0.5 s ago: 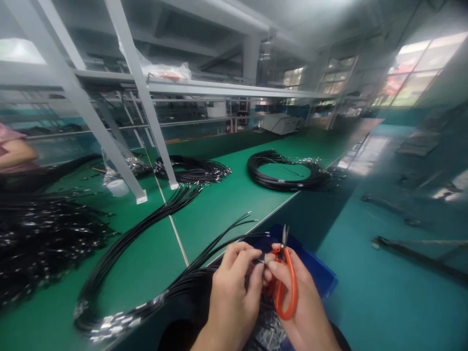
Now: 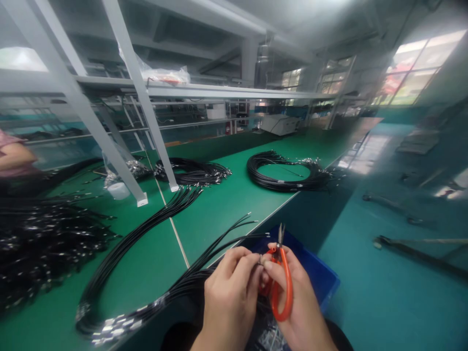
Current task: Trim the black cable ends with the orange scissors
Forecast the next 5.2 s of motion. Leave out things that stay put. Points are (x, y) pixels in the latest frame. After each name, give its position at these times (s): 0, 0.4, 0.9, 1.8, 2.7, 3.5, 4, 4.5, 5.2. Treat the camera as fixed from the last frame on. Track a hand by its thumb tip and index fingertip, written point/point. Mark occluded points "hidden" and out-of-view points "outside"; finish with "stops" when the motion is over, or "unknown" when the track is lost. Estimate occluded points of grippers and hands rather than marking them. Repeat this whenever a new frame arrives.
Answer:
orange-handled scissors: (282, 273) (281, 274) (282, 272) (280, 268) (273, 276) (271, 291) (282, 289) (279, 291) (291, 286)
black cable with stripped end: (260, 262) (257, 265) (257, 261) (259, 266) (252, 260) (254, 258) (255, 254) (257, 258) (262, 260)
left hand: (255, 267)/(263, 266) (254, 256)/(255, 265) (244, 259)/(252, 256) (262, 269)/(260, 276) (253, 261)/(251, 267) (254, 260)/(255, 260) (255, 257)/(256, 257) (256, 260)/(259, 263) (260, 263)/(262, 264)
right hand: (265, 257)/(273, 250) (264, 259)/(271, 250) (267, 257)/(273, 250) (263, 250)/(271, 241) (265, 270)/(268, 254) (254, 282)/(254, 280) (267, 277)/(262, 281) (265, 281)/(263, 286) (271, 281)/(279, 268)

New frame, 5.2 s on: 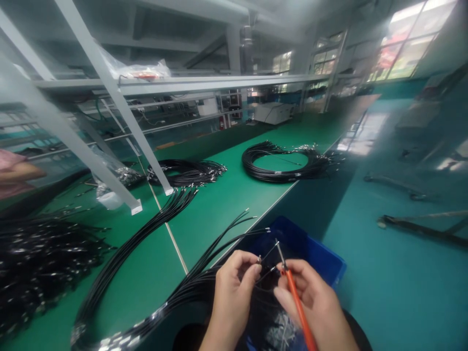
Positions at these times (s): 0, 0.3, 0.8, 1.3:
orange-handled scissors: (292, 289) (288, 277) (284, 282) (288, 292)
black cable with stripped end: (260, 261) (266, 268) (264, 267) (250, 261)
left hand: (259, 265)/(261, 266) (263, 272)/(267, 278) (264, 274)/(267, 282) (249, 266)/(252, 271)
right hand: (270, 285)/(279, 269) (269, 262)/(281, 247) (266, 264)/(277, 250) (264, 293)/(266, 273)

